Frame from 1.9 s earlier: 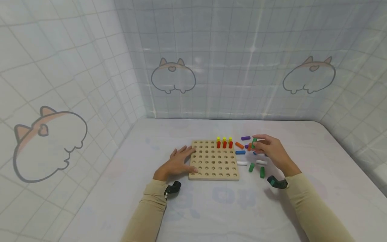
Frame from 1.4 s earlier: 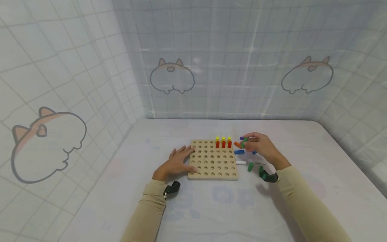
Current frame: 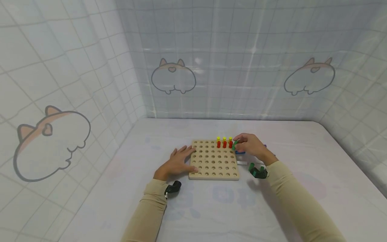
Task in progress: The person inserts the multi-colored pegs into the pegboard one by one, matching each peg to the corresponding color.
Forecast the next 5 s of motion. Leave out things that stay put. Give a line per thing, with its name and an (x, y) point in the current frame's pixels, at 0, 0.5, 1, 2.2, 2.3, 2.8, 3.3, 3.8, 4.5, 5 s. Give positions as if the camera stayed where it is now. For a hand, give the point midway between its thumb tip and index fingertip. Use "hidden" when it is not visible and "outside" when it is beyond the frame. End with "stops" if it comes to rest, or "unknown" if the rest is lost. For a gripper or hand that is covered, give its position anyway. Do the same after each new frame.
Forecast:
green peg: (262, 172) (262, 172) (262, 172) (262, 172) (262, 172) (262, 172) (262, 170) (260, 170) (258, 170) (260, 162)
right hand: (230, 144) (228, 146) (227, 146) (244, 144) (245, 145) (255, 156) (258, 162) (257, 168) (255, 171) (258, 165)

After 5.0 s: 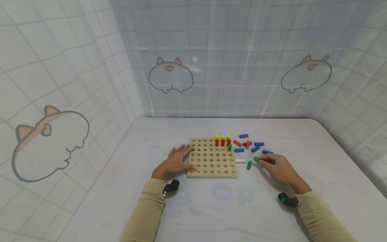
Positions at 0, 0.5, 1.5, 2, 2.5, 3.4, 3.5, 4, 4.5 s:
green peg: (257, 159) (257, 151) (243, 143) (236, 140) (233, 139) (228, 140) (227, 141) (224, 144) (223, 147)
right hand: (255, 162) (254, 150) (239, 141) (232, 138) (229, 137) (224, 139) (223, 139) (219, 143) (219, 145)

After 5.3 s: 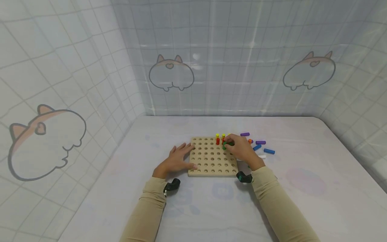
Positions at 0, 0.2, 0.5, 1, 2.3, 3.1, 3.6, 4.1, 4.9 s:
green peg: (251, 164) (251, 164) (251, 164) (251, 164) (251, 164) (251, 163) (252, 162) (253, 154) (246, 142)
right hand: (220, 144) (222, 143) (231, 141) (242, 148) (247, 161) (244, 162) (246, 157) (247, 150) (240, 140)

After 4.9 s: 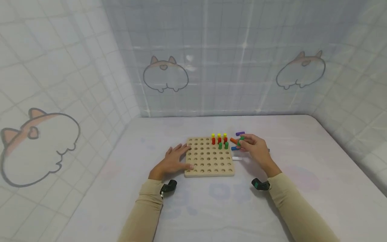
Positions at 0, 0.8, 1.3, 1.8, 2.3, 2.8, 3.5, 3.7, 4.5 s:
green peg: (241, 141) (230, 136) (223, 137) (218, 138) (217, 138) (216, 141) (215, 142) (215, 143) (214, 146)
right hand: (235, 139) (224, 134) (218, 135) (212, 137) (211, 138) (210, 142) (209, 143) (208, 143) (225, 138)

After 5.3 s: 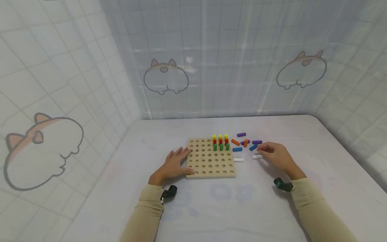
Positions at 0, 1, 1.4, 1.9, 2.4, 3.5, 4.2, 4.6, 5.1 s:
white peg: (258, 157) (255, 150) (255, 149) (246, 147) (239, 145) (231, 148) (230, 152) stops
right hand: (253, 151) (252, 151) (250, 147) (242, 145) (235, 143) (227, 146) (225, 150) (226, 152) (232, 152)

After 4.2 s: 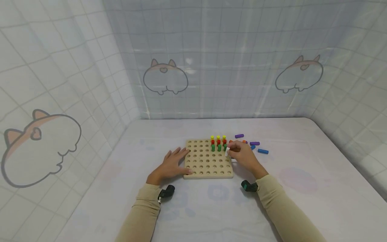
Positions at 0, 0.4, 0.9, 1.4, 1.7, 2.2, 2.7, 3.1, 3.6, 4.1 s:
white peg: (235, 160) (235, 160) (235, 160) (235, 160) (235, 160) (235, 157) (237, 153) (239, 152) (237, 148) (231, 145)
right hand: (222, 151) (224, 152) (230, 152) (230, 158) (230, 161) (231, 156) (233, 153) (234, 149) (233, 145) (227, 141)

